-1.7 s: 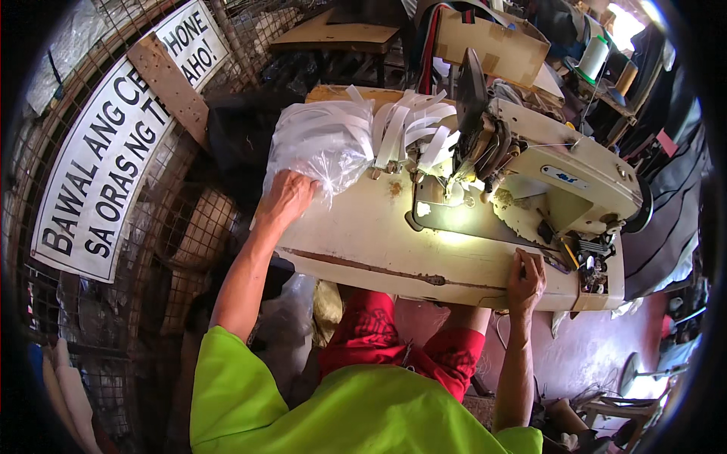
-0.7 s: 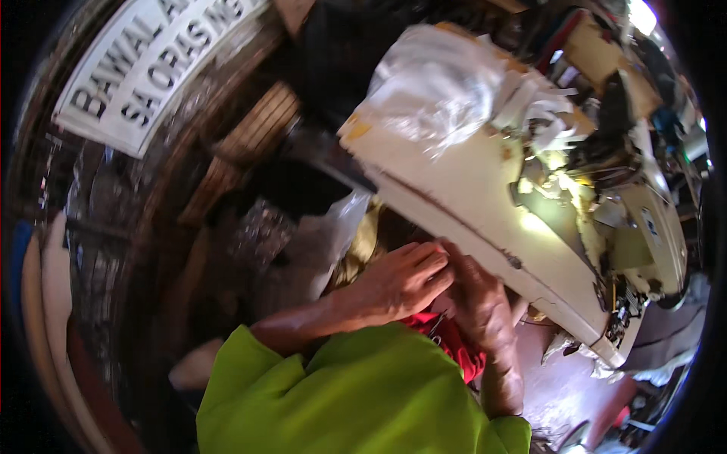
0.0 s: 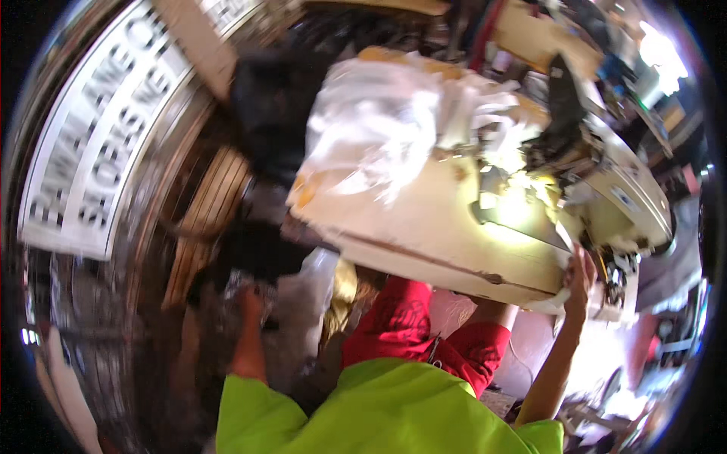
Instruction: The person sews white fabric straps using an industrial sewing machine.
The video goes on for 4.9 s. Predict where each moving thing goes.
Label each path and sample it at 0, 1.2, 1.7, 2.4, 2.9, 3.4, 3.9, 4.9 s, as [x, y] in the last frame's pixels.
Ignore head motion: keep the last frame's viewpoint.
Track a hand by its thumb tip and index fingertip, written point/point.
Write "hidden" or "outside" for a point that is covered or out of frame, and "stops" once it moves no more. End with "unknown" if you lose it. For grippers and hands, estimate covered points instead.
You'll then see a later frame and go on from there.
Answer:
white fabric strap: [565, 284] [570, 266] [569, 267] [567, 268] [571, 266] [572, 264] [571, 271] [529, 232]
small metal clip: hidden hidden hidden hidden hidden hidden [231, 265] [502, 197]
left hand: [271, 283]/[268, 281] [250, 303]/[243, 294] [254, 289]/[250, 285] [246, 295]/[243, 291] [242, 294]/[238, 297] [246, 299]/[244, 298] [226, 270]/[228, 269] [493, 204]/[501, 195]
right hand: [588, 256]/[579, 254] [584, 250]/[578, 244] [584, 251]/[579, 246] [583, 251]/[577, 248] [587, 251]/[580, 246] [588, 250]/[582, 243] [586, 254]/[580, 250] [528, 221]/[529, 214]

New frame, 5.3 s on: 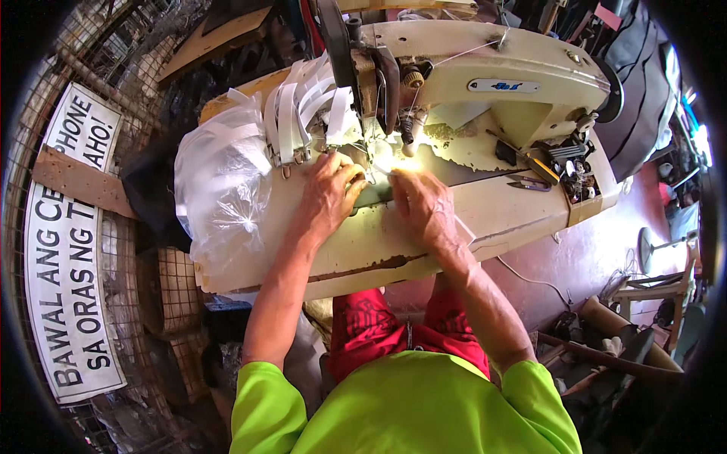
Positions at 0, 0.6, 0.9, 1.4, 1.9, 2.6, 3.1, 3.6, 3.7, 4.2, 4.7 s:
white fabric strap: [459, 227] [455, 230] [454, 225] [456, 231] [355, 227] [339, 209] [336, 216] [343, 225] [347, 234] [335, 207] [376, 250]
small metal clip: [368, 176] [370, 175] [376, 177] [385, 182] [395, 187] [394, 185] [395, 189] [400, 192] [397, 194] [396, 191] [384, 188]
left hand: [364, 184]/[362, 169] [369, 182]/[366, 172] [372, 186]/[373, 175] [372, 192]/[379, 175] [384, 193]/[386, 182] [385, 186]/[399, 181] [387, 190]/[389, 183] [394, 192]/[396, 185] [393, 192]/[395, 187] [380, 182]/[393, 181] [385, 188]/[385, 185]
right hand: [396, 184]/[398, 173] [388, 187]/[389, 180] [388, 192]/[391, 188] [390, 194]/[389, 181] [403, 184]/[398, 179] [404, 185]/[401, 189] [401, 194]/[398, 192] [398, 195]/[402, 196] [399, 195]/[402, 196] [400, 192]/[398, 192] [393, 195]/[395, 193]

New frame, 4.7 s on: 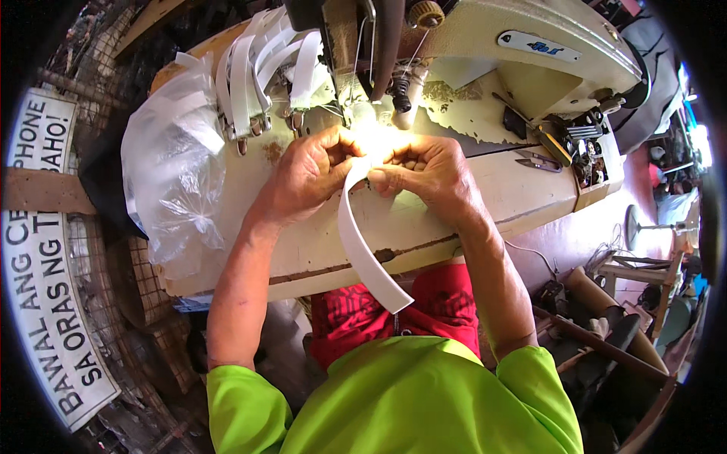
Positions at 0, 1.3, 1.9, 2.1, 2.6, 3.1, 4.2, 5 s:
white fabric strap: [354, 241] [412, 229] [418, 212] [423, 201] [429, 140] [419, 82] [427, 127] [411, 117]
small metal clip: [363, 161] [362, 164] [352, 161] [346, 161] hidden hidden hidden hidden
left hand: [365, 163]/[364, 158] [364, 170]/[363, 162] [365, 167]/[364, 157] [364, 162]/[362, 154] [355, 148]/[353, 133] [347, 149]/[353, 140] [340, 158]/[352, 144] [331, 153]/[340, 126]
right hand: [375, 171]/[377, 167] [378, 173]/[377, 173] [380, 168]/[372, 167] [376, 175]/[369, 168] [372, 141]/[371, 144] [362, 129]/[365, 130] [380, 163]/[368, 150] [384, 154]/[373, 142]

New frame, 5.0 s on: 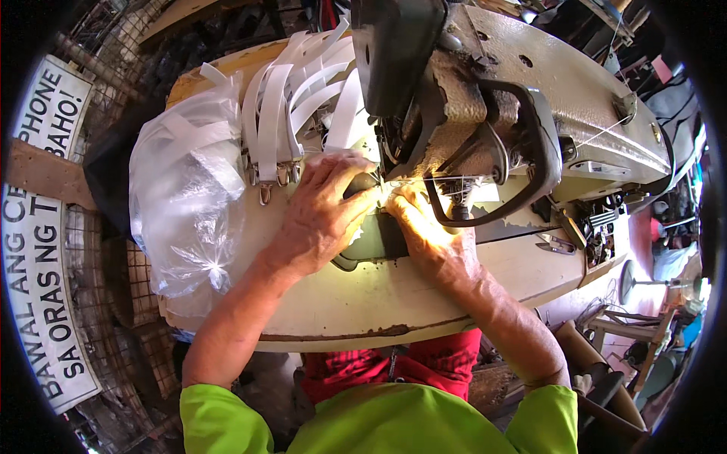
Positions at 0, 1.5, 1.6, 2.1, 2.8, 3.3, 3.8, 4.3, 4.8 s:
white fabric strap: [445, 190] [429, 189] [430, 189] [427, 188] [425, 180] [427, 179] [421, 174] stops
left hand: [358, 214]/[372, 190] [364, 207]/[373, 197] [362, 206]/[373, 195] [358, 204]/[370, 196] [361, 198]/[374, 186] [362, 193]/[376, 181] [357, 191]/[372, 178] [358, 190]/[374, 176] [363, 192]/[377, 181]
right hand: [410, 221]/[402, 208] [570, 227]/[591, 213] [571, 227]/[591, 212] [478, 234]/[492, 213] [406, 197]/[407, 187] [577, 227]/[593, 210] [575, 227]/[598, 210] [580, 232]/[590, 217] [578, 231]/[585, 218]

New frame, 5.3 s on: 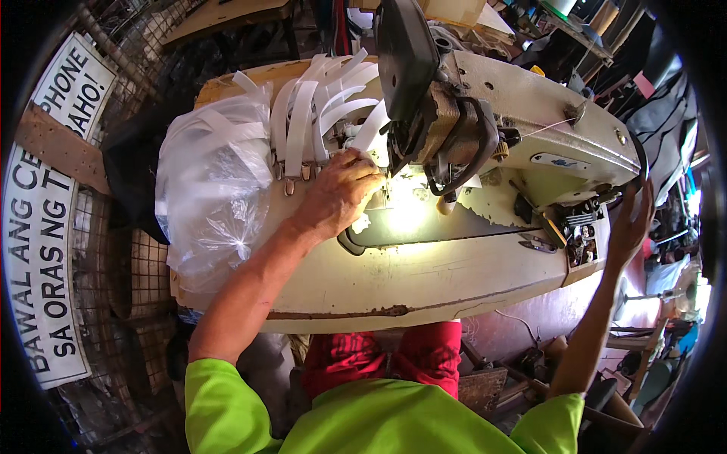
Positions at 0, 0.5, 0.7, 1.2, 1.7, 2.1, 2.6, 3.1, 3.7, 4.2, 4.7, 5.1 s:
white fabric strap: [423, 178] [424, 182] [421, 181] [392, 150] [361, 128] hidden hidden hidden hidden hidden hidden hidden
white fabric strap: hidden hidden hidden hidden hidden hidden hidden hidden [242, 249] [397, 304] [461, 243] [491, 211]
left hand: [369, 193]/[382, 180] [375, 190]/[386, 180] [374, 189]/[384, 173] [373, 180]/[374, 167] [331, 155]/[322, 147] [337, 183]/[327, 158] [215, 253]/[216, 240] [261, 188]/[253, 161] [241, 266]/[234, 254] [386, 336]/[382, 303] [359, 353]/[351, 325] [217, 347]/[214, 343]
right hand: [632, 187]/[647, 174] [637, 135]/[635, 126] [642, 151]/[640, 132] [646, 166]/[645, 144] [641, 161]/[645, 150] [577, 214]/[587, 199] [470, 232]/[470, 224] [470, 237]/[472, 230] [470, 238]/[471, 232] [406, 310]/[392, 300] [498, 227]/[489, 221] [487, 213]/[494, 201]

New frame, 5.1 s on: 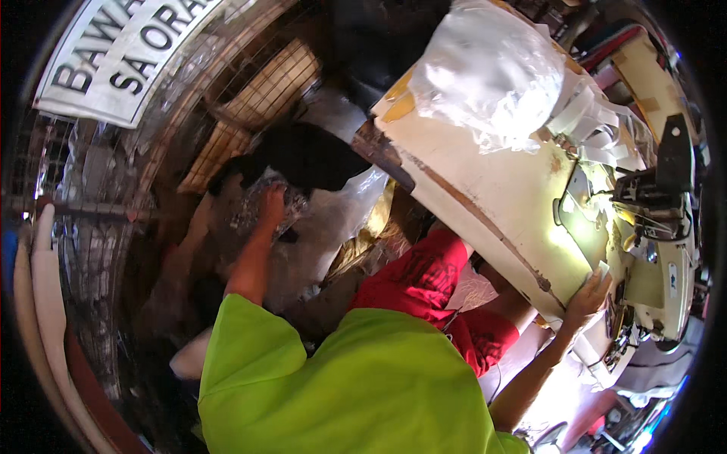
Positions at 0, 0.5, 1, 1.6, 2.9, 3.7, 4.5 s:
white fabric strap: [601, 272] [603, 270] [588, 303] [587, 296] [591, 295] [543, 203] [555, 246]
small metal clip: hidden hidden [570, 202] [579, 219] [580, 227] [582, 233] [586, 227]
left hand: [283, 195]/[283, 189] [258, 175]/[260, 172] [569, 204]/[571, 201] [577, 213]/[578, 212] [571, 231]/[581, 228] [587, 229]/[586, 230] [591, 239]/[592, 239]
right hand: [600, 271]/[605, 268] [607, 279]/[609, 273] [589, 244]/[591, 241] [582, 238]/[590, 235] [578, 241]/[588, 238] [582, 238]/[578, 231] [585, 243]/[580, 240]

